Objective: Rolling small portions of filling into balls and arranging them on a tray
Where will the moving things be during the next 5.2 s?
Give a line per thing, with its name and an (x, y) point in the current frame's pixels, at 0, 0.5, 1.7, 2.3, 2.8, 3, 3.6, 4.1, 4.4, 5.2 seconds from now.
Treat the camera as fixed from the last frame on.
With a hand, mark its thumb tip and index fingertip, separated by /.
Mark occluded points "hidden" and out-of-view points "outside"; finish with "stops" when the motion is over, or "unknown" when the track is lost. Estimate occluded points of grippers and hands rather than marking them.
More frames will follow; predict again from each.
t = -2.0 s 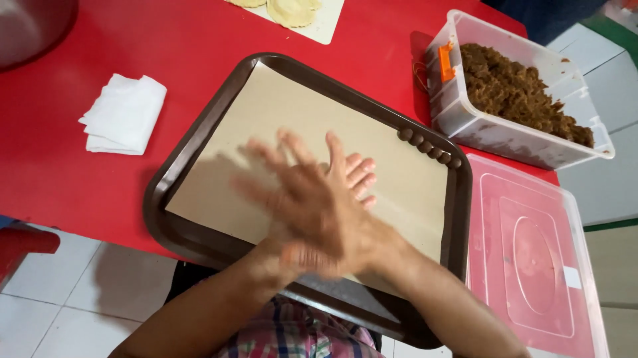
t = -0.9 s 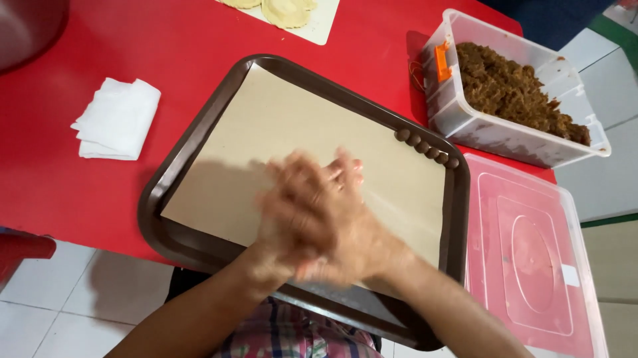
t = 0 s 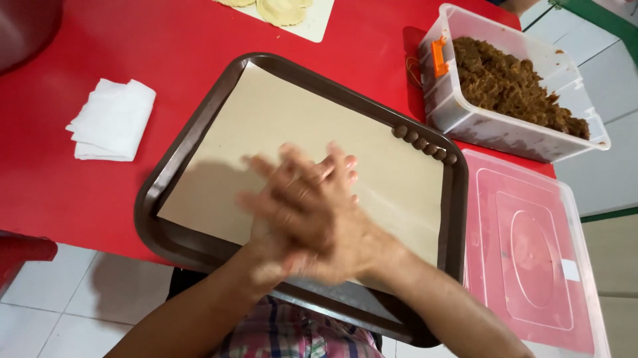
brown filling ball: hidden hidden (318, 215) (370, 129) (383, 126) (384, 125) (384, 127) (388, 126) (396, 125) (395, 126)
brown filling ball: (400, 131) (400, 131) (400, 131) (400, 131) (400, 131) (400, 131) (391, 137) (391, 137) (395, 137) (386, 139)
left hand: (302, 216)/(271, 153) (306, 157)/(329, 154) (317, 182)/(329, 204) (374, 138)/(379, 125) (382, 134)/(389, 118) (386, 138)/(394, 116) (377, 145)/(385, 126) (378, 128)/(386, 119) (393, 131)/(386, 126) (389, 141)/(379, 137)
right hand: (286, 200)/(272, 128) (273, 256)/(243, 173) (340, 180)/(336, 115) (514, 103)/(520, 91) (511, 103)/(517, 92) (510, 103)/(515, 93) stops

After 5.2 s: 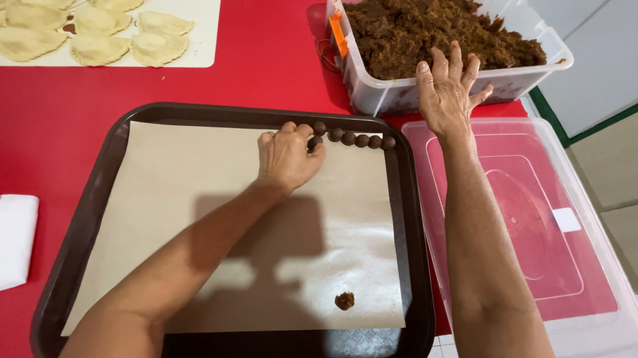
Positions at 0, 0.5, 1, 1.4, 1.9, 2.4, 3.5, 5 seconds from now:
brown filling ball: (319, 128) (319, 128) (319, 128) (319, 128) (319, 128) (317, 127) (270, 212) (266, 244)
brown filling ball: (315, 143) (305, 146) (274, 177) (250, 200) (236, 223) (232, 200) (206, 193) (206, 193)
left hand: (318, 145)/(309, 143) (312, 146)/(306, 144) (270, 181)/(279, 161) (248, 202)/(264, 186) (237, 219)/(249, 207) (238, 194)/(245, 185) (268, 202)/(277, 192) (271, 229)/(292, 231)
right hand: (423, 64)/(431, 49) (424, 64)/(431, 49) (419, 66)/(434, 52) (416, 72)/(434, 50) (376, 127)/(365, 114) (330, 139)/(320, 121) (274, 221)/(267, 199) (274, 243)/(264, 244)

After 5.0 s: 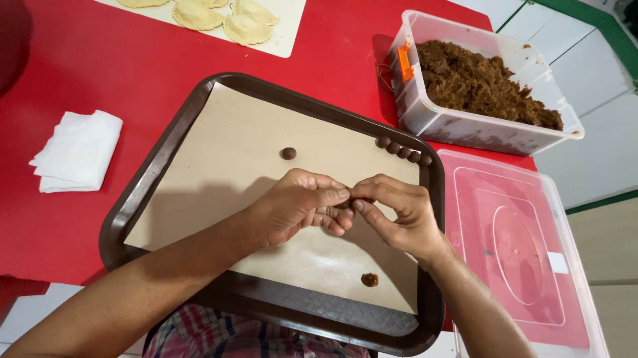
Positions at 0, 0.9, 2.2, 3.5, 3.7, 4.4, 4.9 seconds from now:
brown filling ball: (344, 201) (286, 194) hidden (280, 219) (299, 200) (341, 156) (359, 137)
left hand: (350, 190)/(357, 201) (283, 170)/(310, 183) (281, 172)/(317, 148) (272, 167)/(283, 174) (231, 243)/(211, 166) (294, 176)/(317, 183) (357, 144)/(358, 136)
right hand: (354, 201)/(347, 199) (443, 91)/(438, 90) (246, 221)/(223, 154) (286, 201)/(254, 134) (280, 192)/(253, 129) (286, 208)/(268, 146) (461, 83)/(465, 75)

